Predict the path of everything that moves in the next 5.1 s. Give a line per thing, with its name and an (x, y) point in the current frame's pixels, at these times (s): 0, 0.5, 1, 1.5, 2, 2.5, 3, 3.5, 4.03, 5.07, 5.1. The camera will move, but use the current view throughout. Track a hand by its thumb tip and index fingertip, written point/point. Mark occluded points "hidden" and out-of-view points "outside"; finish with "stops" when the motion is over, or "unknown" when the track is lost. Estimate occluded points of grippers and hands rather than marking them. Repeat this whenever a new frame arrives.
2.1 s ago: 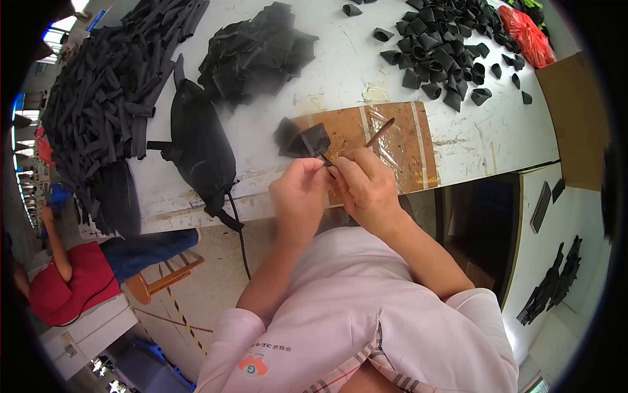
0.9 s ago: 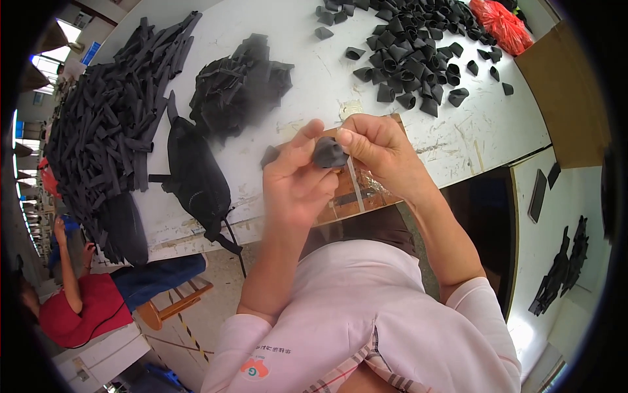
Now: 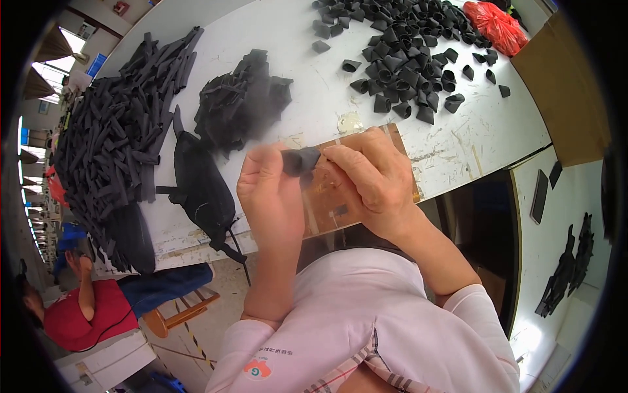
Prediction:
small black fabric sleeve: (300, 161) (326, 150) (321, 165) (316, 169) (322, 166) (331, 160) (339, 152) hidden hidden hidden hidden
small black fabric sleeve: (264, 174) (264, 174) (264, 174) (264, 174) (264, 174) (264, 174) (264, 174) (283, 163) (278, 160) (273, 158) (274, 155)
left hand: (268, 152)/(276, 151) (294, 152)/(300, 146) (293, 164)/(298, 161) (289, 169)/(294, 167) (326, 169)/(316, 165) (338, 163)/(334, 151) (304, 165)/(300, 154) (287, 170)/(276, 167) (281, 169)/(277, 169) (274, 160)/(271, 162) (273, 160)/(271, 162)
right hand: (325, 172)/(331, 150) (345, 170)/(343, 143) (340, 170)/(341, 160) (335, 165)/(336, 157) (339, 164)/(338, 153) (341, 168)/(342, 162) (350, 153)/(360, 158) (351, 182)/(348, 195) (330, 204)/(331, 209) stops

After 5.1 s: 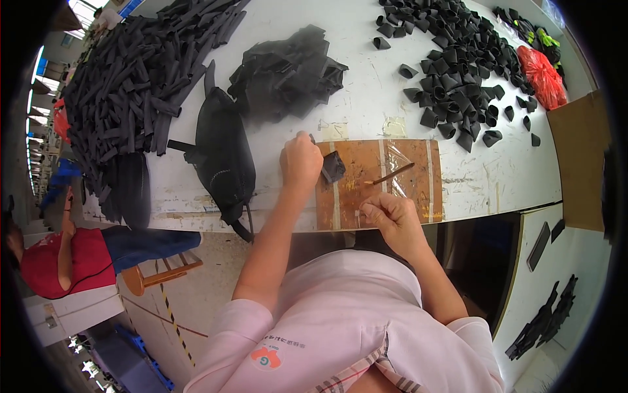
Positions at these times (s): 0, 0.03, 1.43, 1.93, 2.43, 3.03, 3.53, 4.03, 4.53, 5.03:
small black fabric sleeve: (311, 140) (314, 137) (398, 179) (400, 162) (391, 170) hidden hidden hidden hidden hidden
small black fabric sleeve: (333, 166) (333, 166) hidden hidden hidden (329, 166) (358, 183) (380, 203) (362, 206) (320, 180)
left hand: (312, 143)/(308, 144) (312, 142)/(308, 143) (373, 161)/(382, 152) (367, 154)/(373, 147) (381, 171)/(382, 160) (328, 173)/(314, 161) (344, 182)/(336, 185) (366, 197)/(367, 191) (347, 195)/(349, 193) (306, 184)/(308, 183)
right hand: (367, 208)/(366, 211) (367, 208)/(366, 210) (406, 156)/(399, 181) (389, 184)/(406, 162) (392, 182)/(402, 177) (417, 174)/(395, 196) (372, 200)/(381, 190) (390, 187)/(383, 190) (364, 190)/(360, 195) (329, 169)/(337, 160)

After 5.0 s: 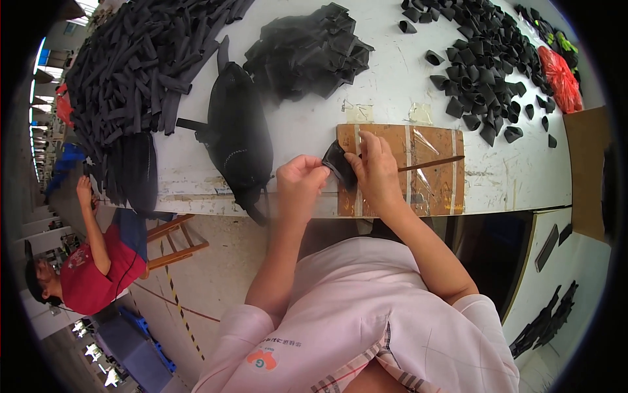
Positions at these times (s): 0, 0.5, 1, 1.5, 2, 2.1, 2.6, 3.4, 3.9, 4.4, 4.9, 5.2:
small black fabric sleeve: (339, 164) (353, 166) (376, 184) (445, 182) (425, 160) (425, 169) (425, 157) (418, 164) (521, 75) hidden hidden hidden
left hand: (326, 168)/(327, 167) (343, 172)/(342, 164) (366, 192)/(368, 175) (408, 187)/(438, 157) (400, 141)/(417, 127) (399, 159)/(416, 142) (413, 155)/(409, 121) (399, 157)/(404, 153) (362, 146)/(359, 144) (343, 166)/(339, 163) stops
right hand: (350, 152)/(358, 143) (354, 179)/(356, 175) (388, 181)/(392, 187) (476, 157)/(455, 181) (449, 138)/(438, 163) (442, 148)/(429, 171) (438, 138)/(427, 159) (423, 171)/(436, 167) (527, 99)/(500, 95) (403, 184)/(395, 196) (393, 194)/(391, 203) (393, 192)/(392, 199)

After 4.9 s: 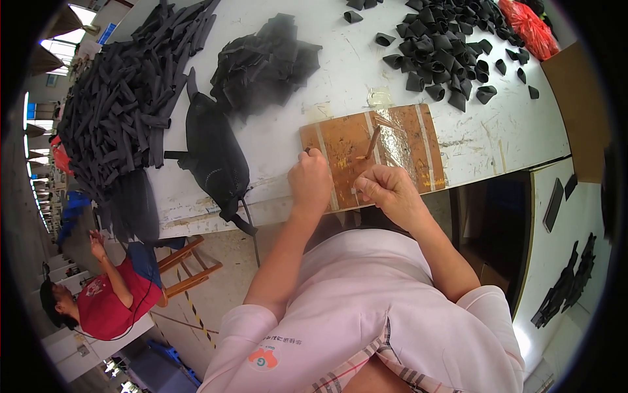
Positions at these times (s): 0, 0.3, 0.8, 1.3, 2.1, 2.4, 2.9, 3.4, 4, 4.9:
small black fabric sleeve: (308, 151) (308, 150) (329, 159) (350, 153) (374, 170) (366, 133) (379, 142) (361, 139) (368, 138) (369, 136)
left hand: (318, 165)/(314, 163) (320, 164)/(315, 164) (314, 164)/(311, 160) (355, 171)/(350, 165) (359, 166)/(356, 158) (342, 126)/(348, 109) (373, 135)/(378, 121) (328, 135)/(337, 129) (360, 140)/(359, 133) (362, 133)/(362, 126)
right hand: (362, 182)/(363, 191) (360, 180)/(362, 187) (358, 182)/(364, 178) (358, 171)/(366, 159) (386, 162)/(386, 182) (383, 102)/(382, 134) (381, 152)/(389, 116) (387, 143)/(386, 134) (378, 142)/(382, 134) (377, 142)/(379, 131)

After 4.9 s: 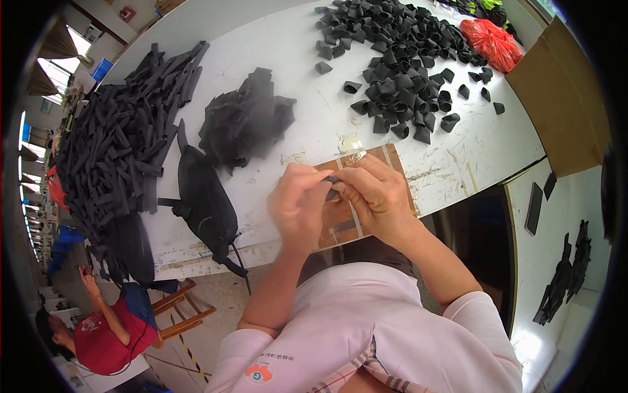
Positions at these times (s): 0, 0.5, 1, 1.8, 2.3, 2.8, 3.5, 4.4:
small black fabric sleeve: (333, 184) (371, 174) (355, 198) (348, 213) (389, 140) hidden hidden hidden
bunch of black fabric pieces: hidden hidden hidden hidden (253, 120) (260, 110) (261, 126) (305, 203)
left hand: (328, 182)/(328, 175) (332, 213)/(311, 189) (343, 209)/(338, 207) (346, 213)/(337, 184) (311, 184)/(304, 173) (277, 120)/(269, 111) (271, 141)/(274, 129) (271, 230)/(275, 201)
right hand: (342, 188)/(342, 178) (384, 175)/(377, 188) (372, 209)/(382, 204) (360, 212)/(357, 208) (400, 138)/(394, 145) (397, 163)/(398, 159) (394, 164)/(395, 162) (389, 163)/(389, 161)

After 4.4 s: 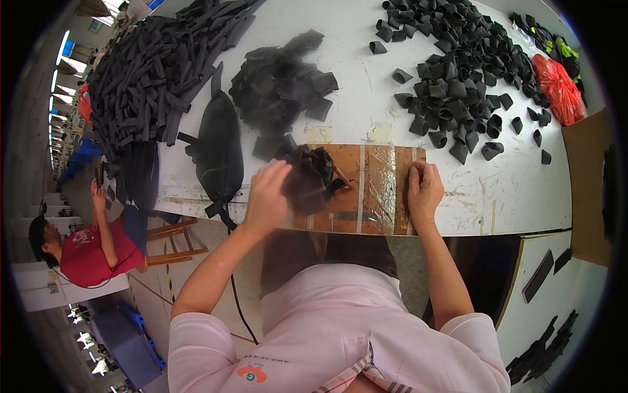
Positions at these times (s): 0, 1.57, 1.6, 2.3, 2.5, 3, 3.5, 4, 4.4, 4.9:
bunch of black fabric pieces: (312, 179) (281, 183) stops
small black fabric sleeve: hidden (305, 135) (307, 134) (341, 224) (346, 237) (346, 237) (340, 212) (339, 211) (340, 177) (336, 173)
left hand: (273, 194)/(286, 168) (301, 141)/(304, 123) (304, 137)/(308, 120) (333, 218)/(332, 209) (326, 222)/(338, 218) (332, 230)/(337, 226) (337, 219)/(335, 211) (326, 201)/(325, 190) (326, 163)/(339, 151) (319, 160)/(327, 152)
right hand: (416, 168)/(416, 166) (418, 167)/(420, 166) (418, 167)/(420, 166) (353, 206)/(348, 209) (358, 213)/(355, 216) (356, 211)/(354, 216) (343, 218)/(348, 211) (353, 204)/(351, 221) (353, 153)/(352, 177) (329, 190)/(349, 164)

